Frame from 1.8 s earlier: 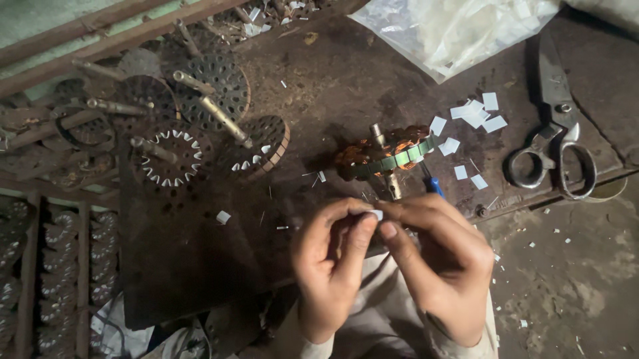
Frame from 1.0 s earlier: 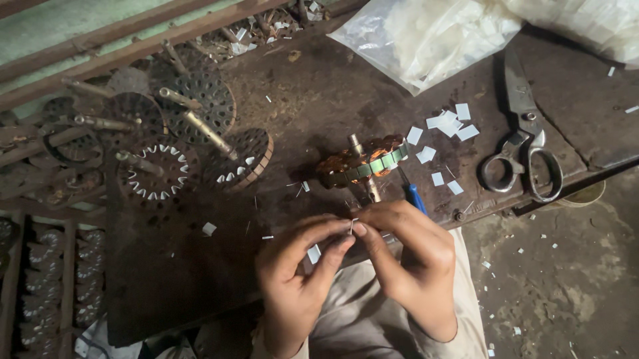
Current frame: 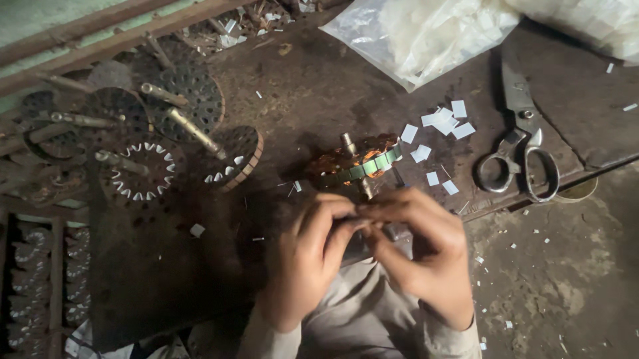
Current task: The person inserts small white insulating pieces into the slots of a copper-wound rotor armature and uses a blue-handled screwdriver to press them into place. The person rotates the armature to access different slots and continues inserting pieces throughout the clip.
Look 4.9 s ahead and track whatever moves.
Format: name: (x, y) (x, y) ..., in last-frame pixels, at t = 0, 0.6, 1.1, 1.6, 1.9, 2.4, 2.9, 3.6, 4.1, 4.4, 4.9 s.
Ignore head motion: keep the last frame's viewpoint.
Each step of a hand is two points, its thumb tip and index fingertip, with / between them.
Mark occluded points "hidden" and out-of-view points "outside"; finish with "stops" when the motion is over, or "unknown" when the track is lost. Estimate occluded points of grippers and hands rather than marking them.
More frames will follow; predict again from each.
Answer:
small white insulating piece: (355, 219) (385, 180) (376, 185) (371, 185) (373, 186) (371, 185) (372, 185) (372, 189) (368, 189) (375, 189) (378, 196)
left hand: (355, 223)/(349, 210) (362, 189)/(355, 157) (360, 188)/(355, 158) (355, 191)/(356, 158) (357, 190)/(358, 158) (353, 186)/(357, 154) (355, 189)/(356, 160) (353, 192)/(354, 160) (367, 199)/(354, 161) (377, 200)/(357, 164) (383, 199)/(354, 166)
right hand: (375, 235)/(370, 215) (402, 200)/(408, 187) (390, 204)/(390, 190) (377, 198)/(380, 193) (377, 199)/(377, 191) (376, 203)/(375, 190) (369, 193)/(372, 196) (373, 201)/(371, 198) (385, 206)/(393, 163) (367, 204)/(378, 156) (371, 204)/(383, 165)

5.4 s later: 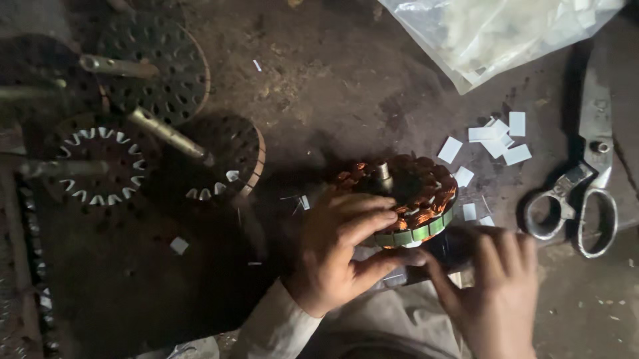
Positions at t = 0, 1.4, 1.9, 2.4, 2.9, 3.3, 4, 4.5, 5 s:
copper-wound rotor with green rim: (396, 203) (400, 201) (398, 201) (398, 213) (400, 217) (403, 217) (406, 213) (399, 202) (405, 202)
small white insulating piece: (411, 244) hidden (422, 233) (420, 235) (420, 240) (424, 243) (427, 238) hidden hidden
blue-handled screwdriver: hidden (545, 294) (538, 260) (495, 159) (586, 255) (540, 245) (517, 277) (447, 239) (468, 240)
left hand: (416, 261)/(387, 215) (417, 248)/(399, 204) (416, 242)/(412, 202) (412, 242)/(406, 205) (410, 245)/(409, 208) (410, 248)/(413, 214) (413, 243)/(409, 206) (418, 237)/(409, 195) (426, 240)/(413, 195)
right hand: (435, 254)/(463, 234) (512, 302)/(486, 252) (462, 242)/(502, 227) (463, 182)/(541, 136) (575, 280)/outside (513, 246)/(604, 229) (466, 290)/(484, 252) (437, 233)/(434, 187) (427, 251)/(440, 194)

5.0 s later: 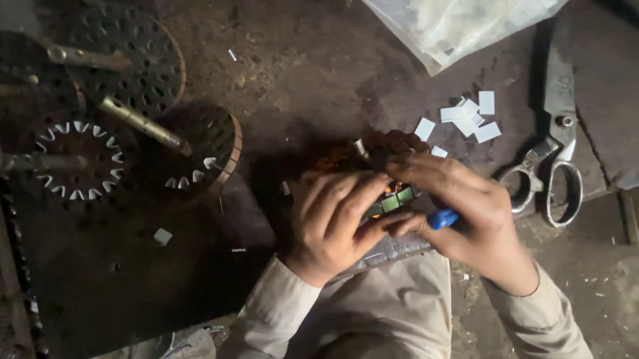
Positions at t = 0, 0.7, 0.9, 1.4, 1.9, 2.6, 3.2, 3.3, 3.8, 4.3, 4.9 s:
copper-wound rotor with green rim: (374, 182) (384, 184) (386, 182) (390, 175) (389, 180) (391, 181) (396, 175) (398, 179) (401, 187) stops
small white insulating piece: hidden (400, 210) (401, 210) (402, 204) (403, 205) (410, 206) (417, 207) stops
blue-handled screwdriver: (439, 215) (578, 248) (550, 240) (506, 270) (517, 273) (500, 278) (500, 274) (499, 270) (532, 303) (530, 296) (422, 243)
left hand: (397, 218)/(379, 175) (400, 212)/(386, 178) (396, 211)/(386, 180) (389, 205)/(389, 174) (392, 203)/(388, 172) (387, 224)/(397, 171) (395, 210)/(403, 175) (399, 211)/(406, 177) (407, 219)/(402, 181) (409, 221)/(403, 177) (414, 216)/(406, 177)
right hand: (398, 227)/(406, 172) outside/(563, 208) (563, 240)/(540, 212) (514, 271)/(507, 256) (538, 270)/(536, 246) (466, 259)/(482, 230) (482, 255)/(486, 252) (488, 262)/(516, 250) (530, 324)/(525, 283) (495, 292)/(510, 284) (414, 246)/(418, 220)

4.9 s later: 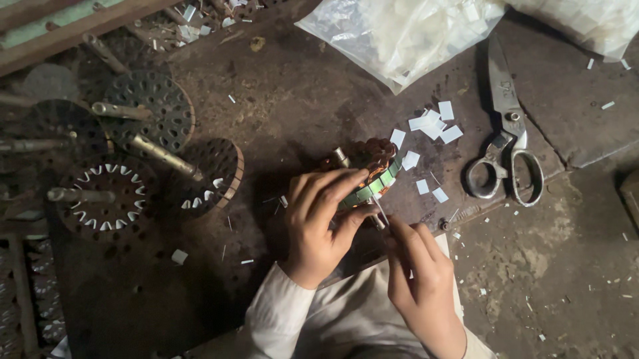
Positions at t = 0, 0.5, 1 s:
right hand: (392, 246)/(389, 220) (401, 251)/(393, 203) (398, 247)/(396, 205)

